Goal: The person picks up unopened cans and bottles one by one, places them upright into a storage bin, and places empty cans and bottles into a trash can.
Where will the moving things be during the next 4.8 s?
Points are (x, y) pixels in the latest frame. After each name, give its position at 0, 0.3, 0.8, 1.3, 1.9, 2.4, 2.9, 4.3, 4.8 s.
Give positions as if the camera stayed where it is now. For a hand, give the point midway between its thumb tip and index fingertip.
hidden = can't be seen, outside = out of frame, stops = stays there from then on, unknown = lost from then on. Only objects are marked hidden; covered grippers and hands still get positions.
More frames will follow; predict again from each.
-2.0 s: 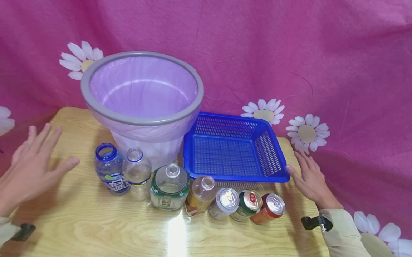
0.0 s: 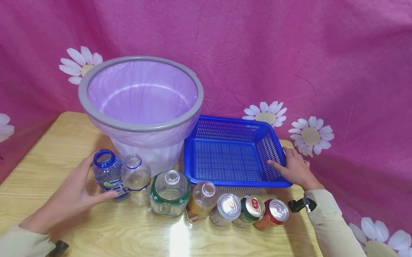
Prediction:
blue-tinted plastic bottle with blue label: (110, 175) (110, 175) (110, 175) (110, 175) (106, 174) (94, 169) (76, 156) (52, 117) (44, 104)
left hand: (119, 170) (121, 168) (122, 169) (122, 169) (118, 167) (105, 162) (88, 152) (66, 112) (62, 100)

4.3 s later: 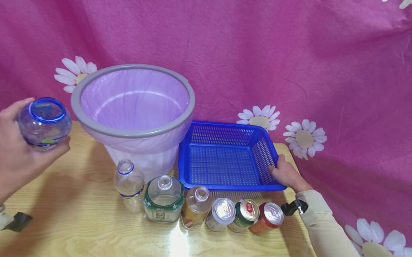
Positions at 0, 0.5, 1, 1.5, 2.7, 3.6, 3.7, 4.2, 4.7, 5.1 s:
blue-tinted plastic bottle with blue label: (44, 125) (37, 112) (47, 95) (63, 81) (110, 76) (135, 96) (135, 97) (137, 93) (138, 99) (140, 102)
left hand: (59, 119) (55, 107) (61, 90) (75, 79) (119, 77) (142, 95) (146, 97) (147, 96) (147, 103) (149, 107)

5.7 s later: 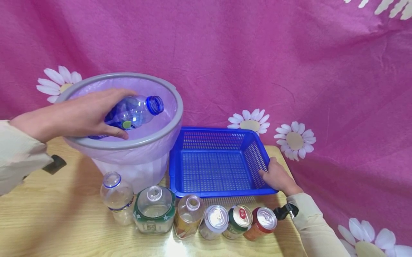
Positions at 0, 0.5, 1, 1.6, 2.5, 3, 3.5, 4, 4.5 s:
blue-tinted plastic bottle with blue label: (129, 114) (130, 115) (132, 118) (134, 120) (135, 132) hidden hidden hidden hidden
left hand: (140, 117) (140, 118) (142, 121) (144, 123) (144, 124) (140, 120) (131, 114) (117, 108) (100, 108)

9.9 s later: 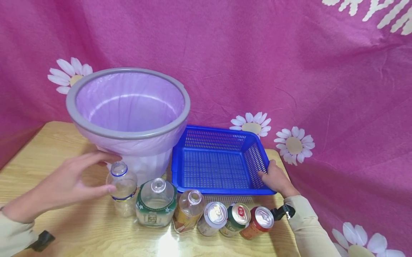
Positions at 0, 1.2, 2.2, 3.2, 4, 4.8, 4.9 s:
clear plastic bottle with blue neck ring: (122, 188) (122, 187) (123, 186) (119, 187) (96, 186) (74, 180) (72, 179)
left hand: (125, 173) (137, 177) (142, 178) (139, 180) (117, 179) (99, 174) (96, 174)

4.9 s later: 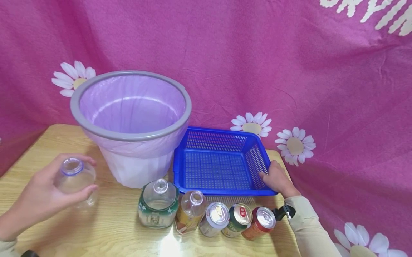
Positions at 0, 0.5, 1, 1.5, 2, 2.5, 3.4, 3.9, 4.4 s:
clear plastic bottle with blue neck ring: (77, 181) (67, 174) (61, 166) (64, 157) (60, 150) (55, 144) hidden hidden (53, 116)
left hand: (100, 176) (94, 169) (86, 161) (91, 151) (87, 146) (82, 140) unknown

